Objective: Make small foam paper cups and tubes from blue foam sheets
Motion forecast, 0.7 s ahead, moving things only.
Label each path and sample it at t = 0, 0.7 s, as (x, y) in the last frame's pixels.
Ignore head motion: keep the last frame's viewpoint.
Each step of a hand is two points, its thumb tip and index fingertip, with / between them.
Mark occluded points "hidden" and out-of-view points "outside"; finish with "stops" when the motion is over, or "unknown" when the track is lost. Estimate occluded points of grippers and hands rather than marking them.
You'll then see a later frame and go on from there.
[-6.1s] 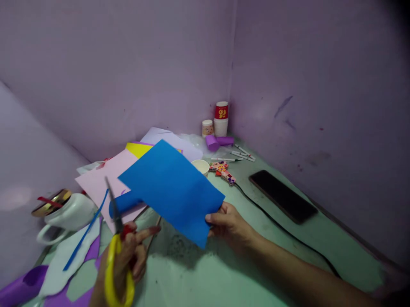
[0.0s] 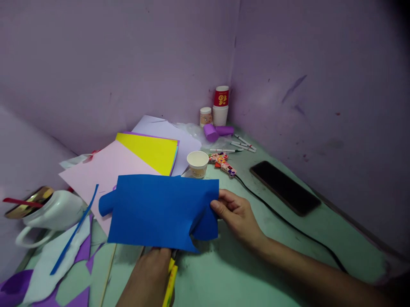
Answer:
scissors with yellow and red handles: (173, 264) (166, 260)

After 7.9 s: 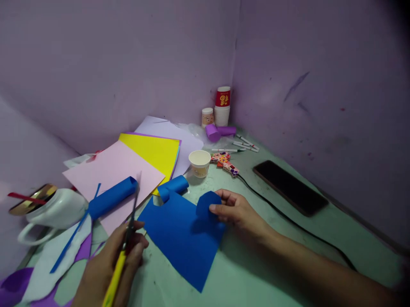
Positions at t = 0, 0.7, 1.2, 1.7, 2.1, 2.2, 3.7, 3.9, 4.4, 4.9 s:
scissors with yellow and red handles: (128, 237) outside (137, 252) (158, 237) (157, 241) (160, 242) (174, 247) (173, 248) (168, 250) (153, 247)
blue foam sheet: (183, 237) (105, 233) (135, 212) stops
small blue foam circle: (208, 206) (140, 224) (187, 232) (190, 251) (195, 221) (196, 219) (196, 229) (196, 228) (198, 226) (198, 222)
left hand: (143, 235)/(140, 222) (24, 264)/(18, 248) (159, 251)/(154, 235) (179, 241)/(171, 227) (164, 237)/(164, 226) (164, 241)/(164, 225) (167, 263)/(176, 231) (164, 263)/(175, 232) (160, 266)/(173, 237) (153, 263)/(153, 227)
right hand: (207, 209)/(212, 199) (142, 230)/(152, 216) (183, 240)/(192, 216) (185, 258)/(186, 241) (190, 222)/(197, 213) (191, 221)/(199, 208) (189, 235)/(198, 224) (189, 235)/(198, 223) (191, 230)/(193, 220) (192, 225)/(194, 216)

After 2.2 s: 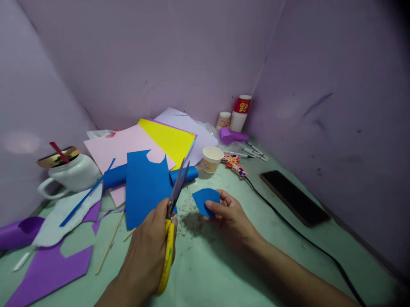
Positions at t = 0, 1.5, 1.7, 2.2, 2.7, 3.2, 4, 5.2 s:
scissors with yellow and red handles: (170, 217) (179, 226) (179, 226) (174, 226) (159, 223) (176, 228) (175, 228) (173, 228)
small blue foam circle: (206, 202) (206, 210) (206, 210) (209, 208) (209, 205) (206, 210) (206, 213) (208, 210)
left hand: (175, 215)/(174, 203) (171, 238)/(183, 213) (169, 237)/(182, 213) (166, 237)/(180, 217) (158, 236)/(161, 205) (171, 246)/(177, 214) (165, 252)/(177, 215) (162, 240)/(179, 219)
right hand: (204, 202)/(209, 195) (201, 213)/(207, 208) (201, 213)/(207, 207) (204, 208)/(203, 203) (205, 205)/(204, 200) (201, 212)/(200, 208) stops

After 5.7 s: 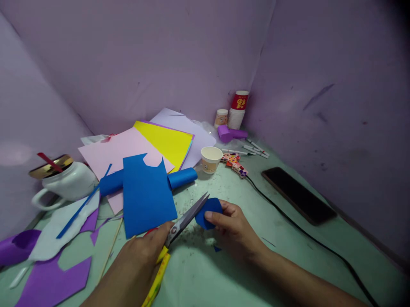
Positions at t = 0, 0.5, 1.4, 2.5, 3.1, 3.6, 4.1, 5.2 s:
scissors with yellow and red handles: (170, 236) (158, 227) (173, 235) (173, 234) (174, 234) (172, 234) hidden (170, 236)
small blue foam circle: (208, 212) (208, 213) (206, 216) (207, 212) (207, 215) (204, 220) (207, 212) (207, 209)
left hand: (166, 249)/(179, 229) (159, 233)/(164, 209) (167, 250)/(179, 224) (168, 250)/(178, 221) (159, 256)/(174, 223) (158, 250)/(176, 222) unknown
right hand: (204, 216)/(202, 215) (202, 217)/(203, 213) (199, 219)/(199, 221) (202, 213)/(201, 219) (199, 219)/(198, 223) (197, 223)/(197, 226) (201, 216)/(199, 218) (202, 214)/(199, 215)

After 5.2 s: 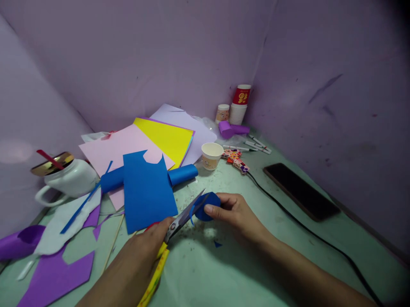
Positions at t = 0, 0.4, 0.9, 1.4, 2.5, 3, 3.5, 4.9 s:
scissors with yellow and red handles: (170, 232) (173, 231) hidden hidden (171, 232) (174, 230) (171, 230) (162, 230)
small blue foam circle: (207, 206) (204, 212) (204, 211) (207, 207) (209, 207) (205, 214) (207, 211) (202, 215)
left hand: (165, 249)/(178, 218) (173, 245)/(179, 214) unknown
right hand: (202, 210)/(200, 212) (198, 216)/(197, 219) (199, 216)/(197, 218) (203, 209)/(200, 211) (202, 208)/(201, 212) (198, 216)/(197, 220) (200, 213)/(201, 217) (196, 215)/(199, 221)

